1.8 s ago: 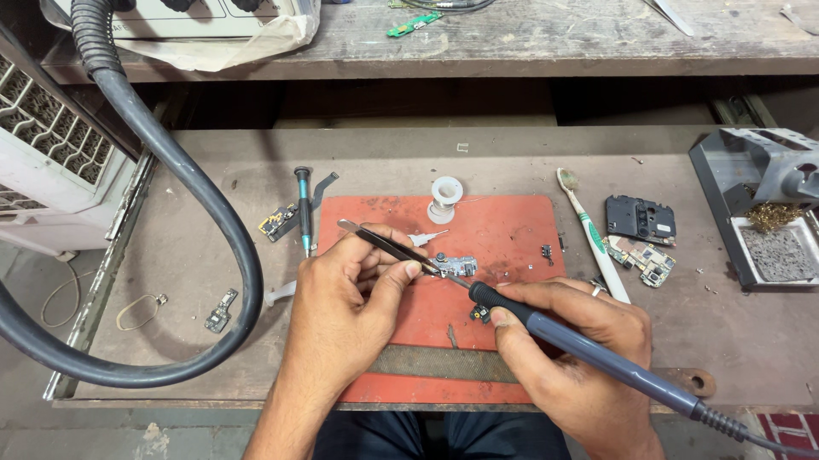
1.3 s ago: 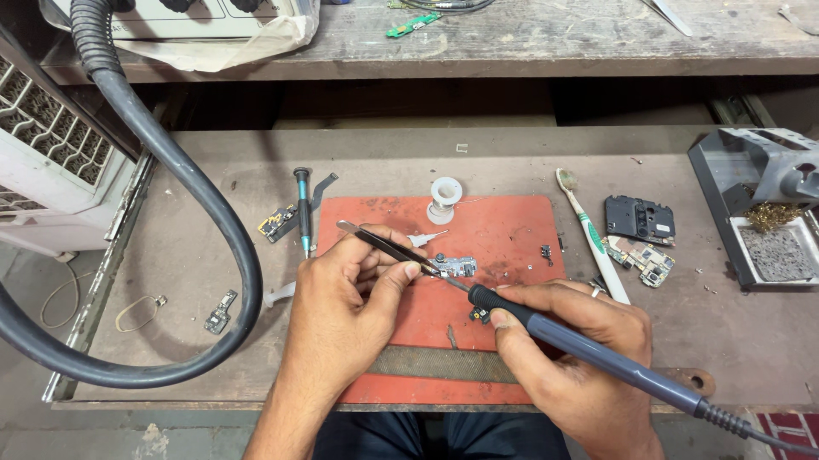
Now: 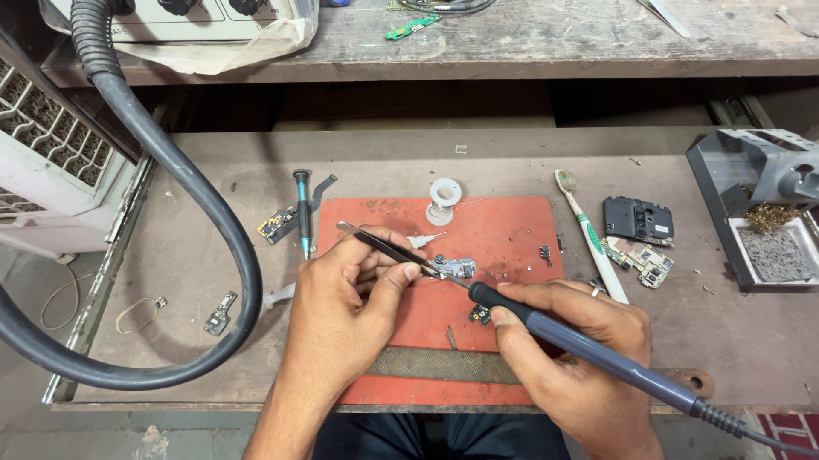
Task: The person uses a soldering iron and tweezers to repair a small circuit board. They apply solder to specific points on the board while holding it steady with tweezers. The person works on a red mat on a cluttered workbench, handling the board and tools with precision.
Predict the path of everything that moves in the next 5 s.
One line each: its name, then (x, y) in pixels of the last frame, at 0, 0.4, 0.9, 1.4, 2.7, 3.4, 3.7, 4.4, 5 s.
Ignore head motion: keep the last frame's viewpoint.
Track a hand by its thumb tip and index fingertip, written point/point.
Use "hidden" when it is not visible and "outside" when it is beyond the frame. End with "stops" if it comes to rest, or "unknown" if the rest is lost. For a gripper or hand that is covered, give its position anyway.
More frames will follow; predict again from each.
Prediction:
blue-grey soldering iron: (581, 346) (585, 347) (583, 345) (589, 344) (589, 345) (576, 363) (572, 366) (575, 364) (583, 359)
right hand: (502, 314)/(508, 287) (504, 316)/(507, 289) (502, 314)/(508, 286) (506, 311)/(511, 288) (508, 313)/(511, 289) (502, 317)/(510, 304) (500, 324)/(506, 306) (501, 324)/(508, 303) (508, 319)/(514, 298)

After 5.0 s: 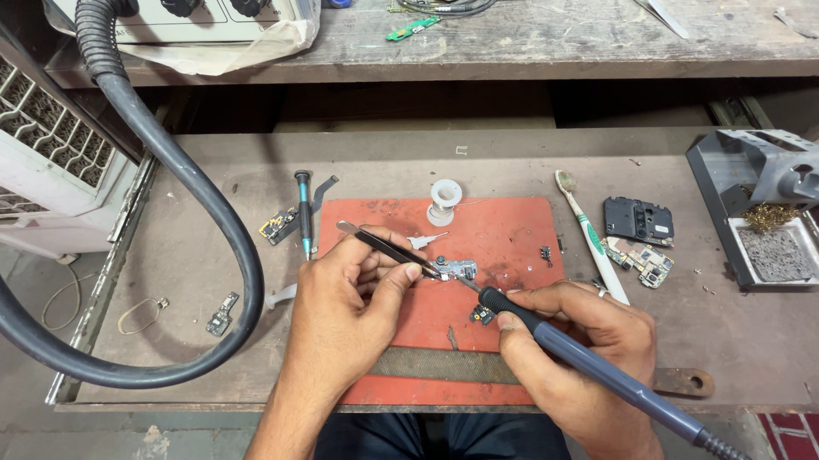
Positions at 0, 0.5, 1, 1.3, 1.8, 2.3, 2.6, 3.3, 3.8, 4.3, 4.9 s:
black tweezers: (388, 248) (400, 244) (402, 238) (403, 237) (400, 238) (392, 235) (384, 233) (372, 234) (370, 233) (378, 240) (378, 240)
left hand: (407, 268)/(409, 253) (419, 261)/(417, 264) (425, 257)/(418, 262) (424, 256)/(416, 263) (423, 256)/(413, 266) (415, 251)/(408, 262) (407, 249)/(399, 260) (397, 246)/(388, 251) (395, 245)/(389, 238) (402, 256)/(390, 267) (405, 255)/(392, 267)

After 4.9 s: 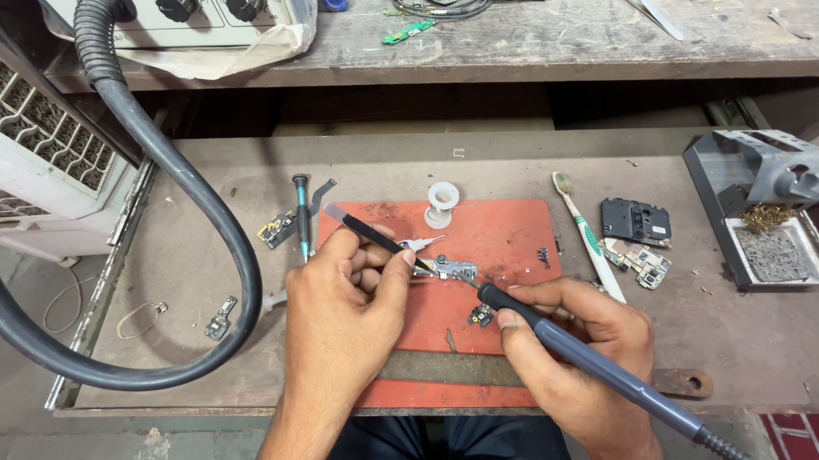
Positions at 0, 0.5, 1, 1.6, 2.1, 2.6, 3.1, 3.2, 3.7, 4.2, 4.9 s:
blue-grey soldering iron: (584, 356) (579, 335) (578, 319) (530, 310) (533, 327) (531, 303) (516, 304) (519, 310) (545, 318) (606, 309) (584, 327)
black tweezers: (377, 239) (369, 245) (361, 242) (366, 238) (395, 226) (404, 252) (398, 264) (393, 262) (386, 249) (409, 255) (408, 253)
left hand: (404, 254)/(392, 266) (397, 263)/(382, 274) (388, 258)/(371, 256) (390, 257)/(376, 241) (416, 244)/(408, 224) (433, 273)/(421, 254) (422, 293)/(412, 270) (419, 285)/(404, 274) (411, 274)/(403, 259) (430, 273)/(426, 254) (426, 270)/(424, 251)
right hand: (509, 315)/(513, 298) (514, 295)/(521, 266) (518, 282)/(513, 268) (495, 268)/(500, 264) (494, 286)/(499, 282) (505, 277)/(503, 259) (498, 293)/(480, 255) (499, 299)/(488, 266) (515, 291)/(510, 263) (540, 267)/(542, 234) (513, 286)/(523, 252)

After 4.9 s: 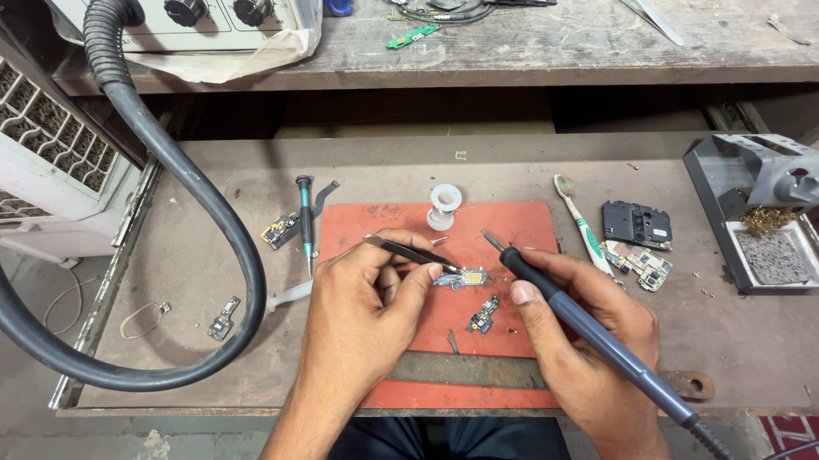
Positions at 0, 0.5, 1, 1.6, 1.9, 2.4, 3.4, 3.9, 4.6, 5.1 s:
blue-grey soldering iron: (589, 328) (587, 331) (597, 354) (603, 347) (589, 359) (605, 319) (596, 320) stops
left hand: (432, 271)/(429, 253) (437, 268)/(433, 253) (429, 261)/(426, 255) (425, 258)/(420, 266) (424, 258)/(421, 260) stops
right hand: (518, 287)/(528, 254) (518, 293)/(528, 260) (526, 316)/(533, 288) (523, 313)/(525, 287) (514, 309)/(518, 280) (515, 290)/(519, 268) (508, 296)/(512, 273) stops

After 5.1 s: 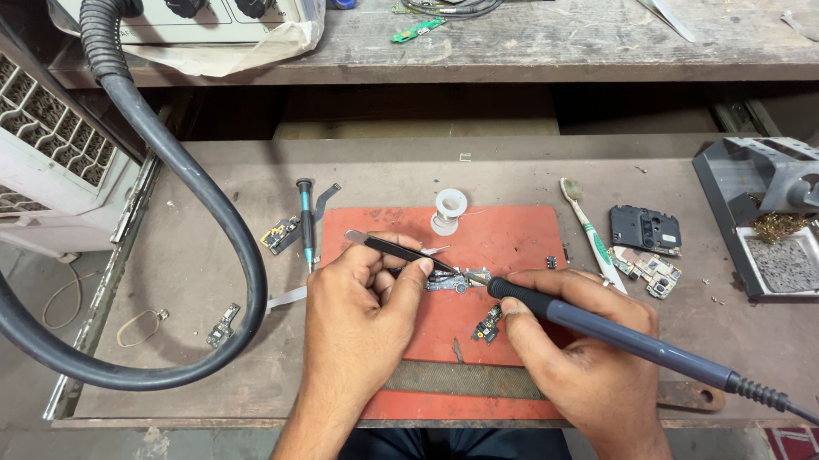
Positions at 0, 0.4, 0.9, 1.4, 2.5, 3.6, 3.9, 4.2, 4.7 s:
left hand: (420, 265)/(418, 260) (420, 265)/(417, 259) (420, 266)/(416, 261) (420, 265)/(415, 264) (419, 268)/(416, 258) (418, 267)/(417, 258) (416, 265)/(415, 254) (416, 263)/(412, 253) (416, 253)/(412, 242)

